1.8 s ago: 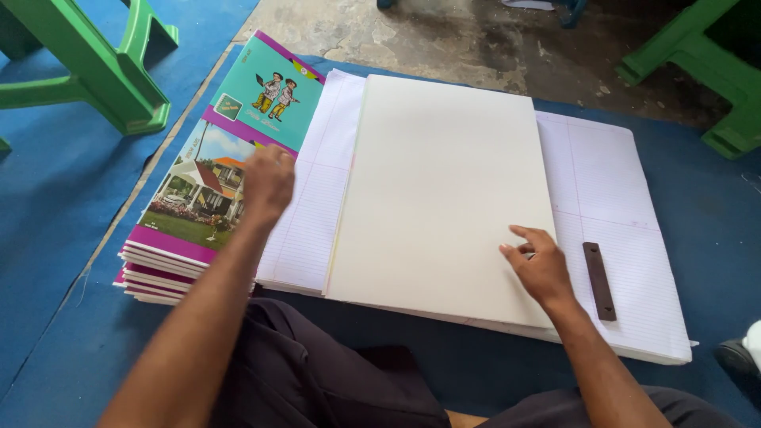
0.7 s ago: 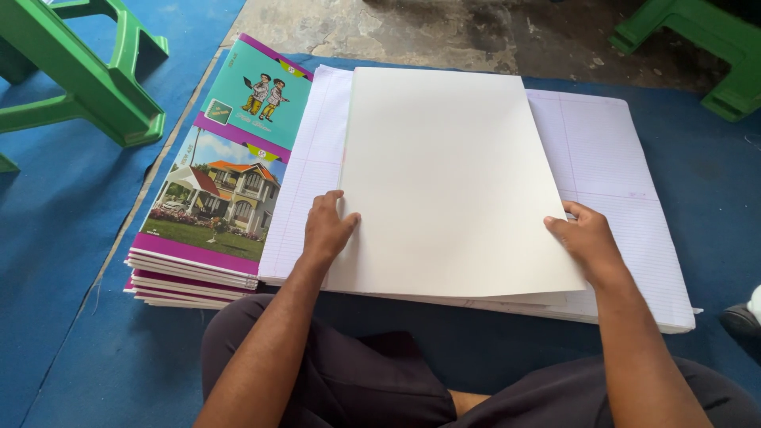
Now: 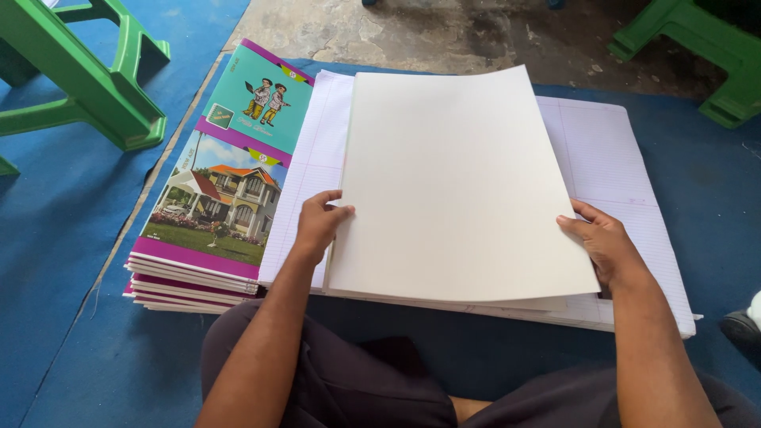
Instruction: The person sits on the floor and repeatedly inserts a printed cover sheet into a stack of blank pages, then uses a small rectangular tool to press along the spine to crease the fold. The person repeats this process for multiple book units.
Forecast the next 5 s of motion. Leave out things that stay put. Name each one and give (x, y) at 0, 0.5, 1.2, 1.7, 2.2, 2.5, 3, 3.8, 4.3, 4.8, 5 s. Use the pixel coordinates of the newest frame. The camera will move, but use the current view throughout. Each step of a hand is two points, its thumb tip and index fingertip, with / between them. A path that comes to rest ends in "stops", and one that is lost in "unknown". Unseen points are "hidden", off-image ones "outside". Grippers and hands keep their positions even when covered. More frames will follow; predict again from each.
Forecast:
teal and purple printed cover sheet with white back: (454, 187) (469, 192) (463, 193) (451, 167) (443, 169) (443, 167) (444, 177) stops
left hand: (352, 209)/(344, 194) (381, 224)/(370, 209) (387, 223)/(381, 206) (388, 223)/(383, 204) (401, 208)/(396, 218) (403, 211)/(397, 222) (393, 202)/(385, 204) (395, 216)/(375, 182) (388, 213)/(379, 185) (399, 213)/(405, 208) (413, 221)/(410, 209)
right hand: (559, 219)/(560, 205) (575, 192)/(561, 178) (477, 229)/(485, 199) (436, 229)/(437, 198) (432, 224)/(430, 200) (453, 175)/(468, 139) (450, 185)/(464, 154) (447, 189)/(462, 158) (443, 190)/(457, 159) stops

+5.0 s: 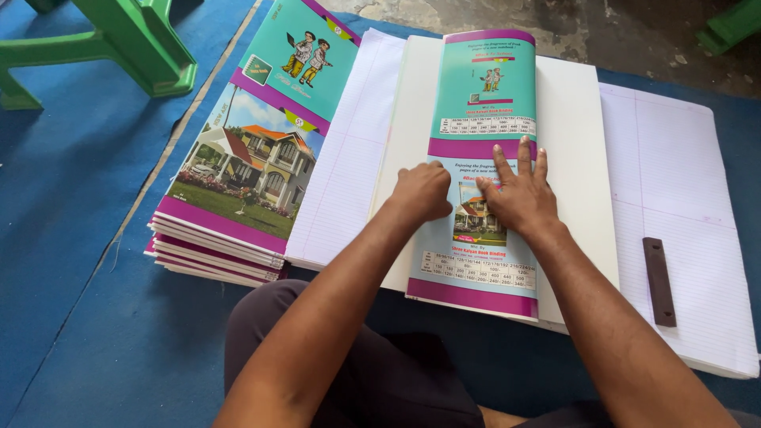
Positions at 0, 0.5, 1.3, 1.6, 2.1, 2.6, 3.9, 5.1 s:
dark brown rectangular creasing tool: (659, 282) (659, 282) (659, 282) (659, 282) (659, 282) (646, 278) (516, 189) (514, 96)
left hand: (443, 210)/(440, 197) (446, 216)/(468, 162) (445, 214)/(464, 167) (448, 216)/(464, 170) (445, 214)/(462, 167) (447, 216)/(459, 167) (453, 212)/(460, 169) (464, 203)/(460, 180)
right hand: (476, 180)/(496, 148) (495, 164)/(510, 131) (488, 168)/(505, 142) (518, 170)/(522, 151) (641, 236)/(653, 212) (627, 273)/(641, 277) (532, 208)/(510, 195) (520, 111)/(518, 107)

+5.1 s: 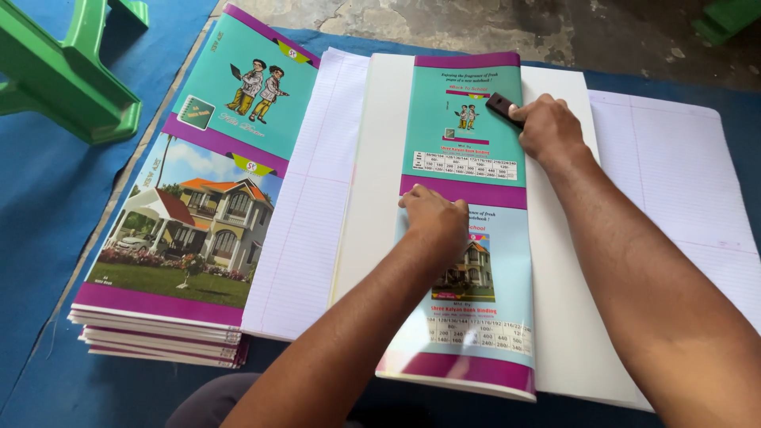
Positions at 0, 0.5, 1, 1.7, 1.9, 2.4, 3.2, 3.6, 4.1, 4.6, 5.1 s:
teal and purple printed cover sheet with white back: (466, 200) (467, 198) (464, 197) (457, 202) (456, 202) (454, 205) (453, 208) (452, 210) (450, 210) stops
dark brown rectangular creasing tool: (509, 111) (507, 74) (507, 89) (494, 180) (492, 206) (486, 289) (491, 397) (491, 425) (568, 383) (648, 331) (650, 365)
left hand: (455, 239)/(449, 209) (457, 239)/(448, 208) (454, 248)/(449, 203) (439, 245)/(445, 207) (432, 257)/(442, 207) (430, 268)/(442, 204) (428, 266)/(439, 205) (424, 263)/(432, 213) (424, 263)/(430, 214) (425, 266)/(423, 222) (421, 264)/(417, 230)
right hand: (515, 119)/(512, 114) (517, 81)/(519, 81) (528, 111)/(514, 88) (510, 184)/(492, 165) (511, 210)/(490, 186) (502, 272)/(479, 252) (514, 360)/(486, 346) (526, 380)/(487, 360) (566, 343)/(553, 304) (631, 312)/(639, 291) (563, 282)/(586, 268)

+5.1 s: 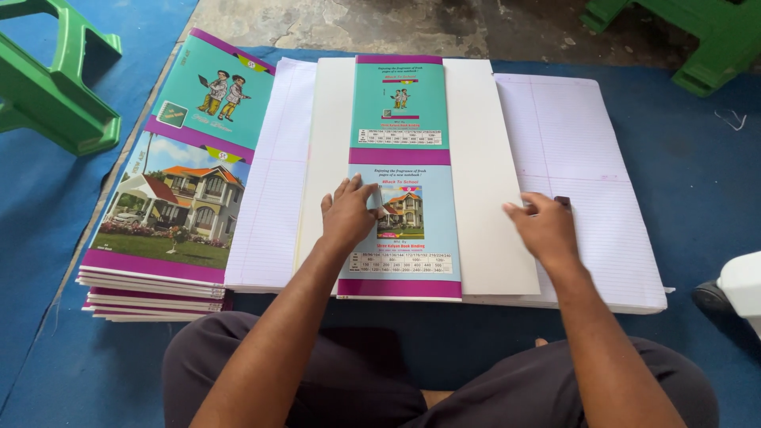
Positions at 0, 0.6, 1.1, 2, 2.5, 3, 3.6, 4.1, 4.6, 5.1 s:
teal and purple printed cover sheet with white back: (400, 165) (398, 166) (400, 166) (384, 151) (319, 152) (263, 155) (191, 165) stops
teal and purple printed cover sheet with white back: (482, 169) (482, 169) (482, 169) (482, 169) (482, 169) (482, 169) (482, 169) (482, 169) (482, 169) (386, 191)
right hand: (506, 210)/(526, 198) (451, 221)/(464, 211) (448, 221)/(448, 214) (450, 203)/(438, 218) (471, 224)/(479, 210) (487, 222)/(520, 207) (490, 225)/(522, 217) (491, 228)/(519, 224) (489, 224)/(521, 209) (488, 223)/(516, 213)

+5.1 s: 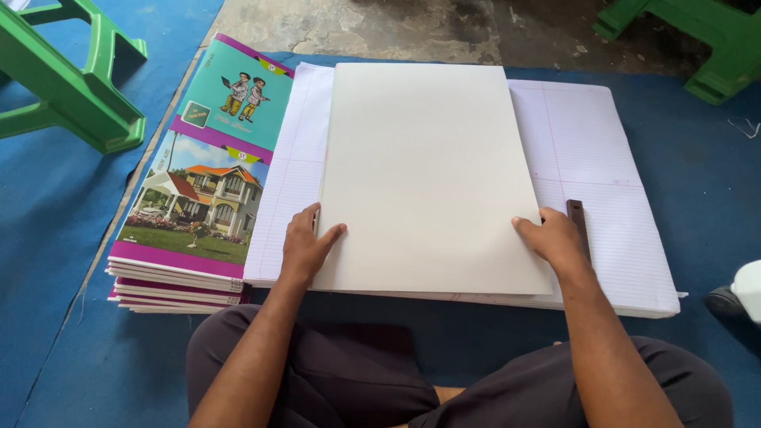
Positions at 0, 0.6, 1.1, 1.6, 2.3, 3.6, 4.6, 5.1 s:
teal and purple printed cover sheet with white back: (426, 176) (426, 173) (427, 173) (452, 172) (458, 174) (441, 141) (432, 154) (430, 156)
left hand: (345, 227)/(316, 205) (320, 208)/(314, 205) (323, 214)/(316, 196) (364, 217)/(354, 197) (373, 228)/(364, 208) (404, 180)/(408, 187) (387, 180)/(372, 174) (377, 181)/(370, 174)
right hand: (513, 221)/(541, 212) (531, 205)/(534, 194) (534, 197)/(538, 185) (550, 167)/(542, 163) (480, 204)/(475, 171) (454, 143)/(468, 114) (432, 155)/(446, 125) (429, 159)/(443, 130)

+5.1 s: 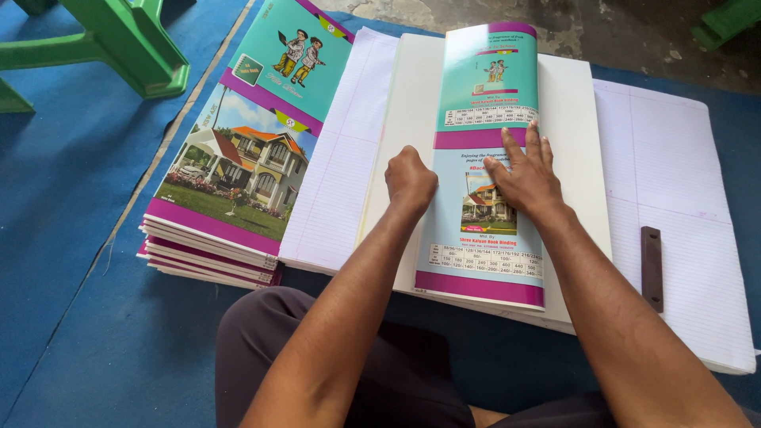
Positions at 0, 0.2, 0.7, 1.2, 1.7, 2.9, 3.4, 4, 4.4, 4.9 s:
left hand: (425, 176)/(418, 168) (422, 175)/(417, 167) (421, 174)/(415, 168) (419, 176)/(415, 169) (419, 174)/(414, 164) (445, 192)/(465, 147) (445, 186)/(463, 148) (444, 183)/(465, 141) (445, 187)/(465, 143) (445, 192)/(461, 146)
right hand: (485, 160)/(504, 130) (483, 161)/(503, 131) (480, 162)/(500, 133) (480, 163)/(500, 136) (478, 163)/(498, 136) (491, 158)/(501, 129) (487, 161)/(509, 130) (542, 168)/(542, 152) (618, 220)/(624, 202) (617, 266)/(636, 274)

